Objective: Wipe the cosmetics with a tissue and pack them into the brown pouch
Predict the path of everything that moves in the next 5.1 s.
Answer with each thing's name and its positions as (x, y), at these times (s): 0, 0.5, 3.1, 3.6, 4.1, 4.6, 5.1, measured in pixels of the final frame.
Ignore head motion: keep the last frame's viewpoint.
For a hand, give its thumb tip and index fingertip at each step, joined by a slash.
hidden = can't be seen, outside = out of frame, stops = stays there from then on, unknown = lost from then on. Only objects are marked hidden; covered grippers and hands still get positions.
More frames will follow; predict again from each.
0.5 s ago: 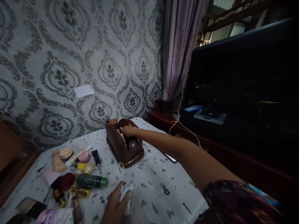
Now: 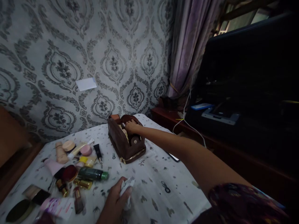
left hand: (131, 186)/(129, 181) (130, 185)/(131, 188) unknown
right hand: (126, 132)/(126, 128) (125, 130)/(126, 126) (124, 121)/(122, 121) (130, 126)/(126, 124) (126, 131)/(126, 130) (127, 127)/(122, 126) unknown

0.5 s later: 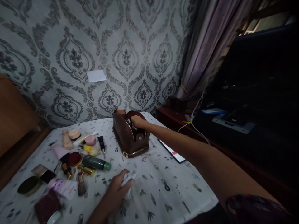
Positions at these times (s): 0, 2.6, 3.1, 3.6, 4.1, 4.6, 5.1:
white tissue: (128, 182) hidden (127, 183) (127, 183) (126, 183) (124, 181) (103, 178)
right hand: (130, 126)/(131, 122) (130, 116)/(128, 116) (137, 122)/(132, 120) (131, 127)/(132, 126) (134, 123)/(129, 121) unknown

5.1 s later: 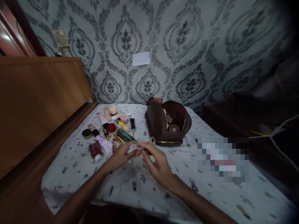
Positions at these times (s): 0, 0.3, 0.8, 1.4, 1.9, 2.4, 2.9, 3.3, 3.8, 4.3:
white tissue: (134, 148) (109, 132) (87, 127) (96, 145) (96, 141) (105, 143) (116, 147) (127, 151) (128, 156) (127, 153)
beige foundation bottle with black cap: (93, 129) (93, 129) (93, 129) (93, 129) (93, 129) (96, 131) (121, 140) (134, 149) (133, 157) (134, 153)
left hand: (137, 150)/(137, 150) (112, 133)/(111, 133) (93, 125)/(91, 129) (99, 145)/(98, 139) (97, 140)/(95, 139) (94, 131)/(99, 132) (120, 138)/(118, 131) (132, 150)/(132, 139) (132, 144)/(132, 149) (127, 138)/(133, 141)
right hand: (143, 154)/(134, 145) (139, 147)/(134, 142) (137, 147)/(133, 140) (137, 148)/(133, 142) (137, 148)/(133, 142) (138, 149)/(132, 142) (133, 156)/(133, 140) (133, 156)/(132, 148) (131, 162)/(130, 154) (133, 155)/(132, 153)

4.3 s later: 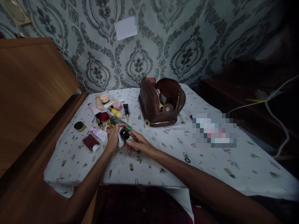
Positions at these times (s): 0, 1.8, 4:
white tissue: (121, 139) hidden (133, 143)
beige foundation bottle with black cap: (128, 138) (131, 144) hidden
right hand: (126, 141)/(126, 139) (129, 130)/(127, 145) unknown

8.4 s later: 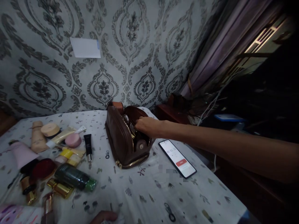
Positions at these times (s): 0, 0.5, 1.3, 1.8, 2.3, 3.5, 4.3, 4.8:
white tissue: hidden outside outside outside outside (76, 193) outside outside
green bottle with green cap: (75, 177) (75, 177) (75, 177) (72, 178) (70, 184) hidden (70, 190) (65, 186)
right hand: (142, 129)/(140, 131) (143, 128)/(137, 130) (88, 206)/(82, 195) (75, 196)/(74, 178) (72, 196)/(77, 188) (72, 206)/(72, 196) (81, 208)/(78, 195) (84, 201)/(76, 187)

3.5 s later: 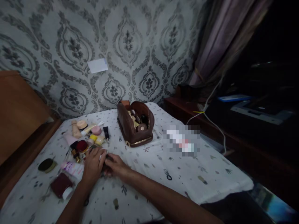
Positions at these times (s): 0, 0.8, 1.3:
white tissue: (102, 156) (60, 170) (65, 185)
left hand: (105, 152)/(108, 151) (59, 166)/(65, 164) (69, 180)/(68, 174)
right hand: (101, 158)/(100, 157) (106, 165)/(104, 158) (107, 162)/(102, 153)

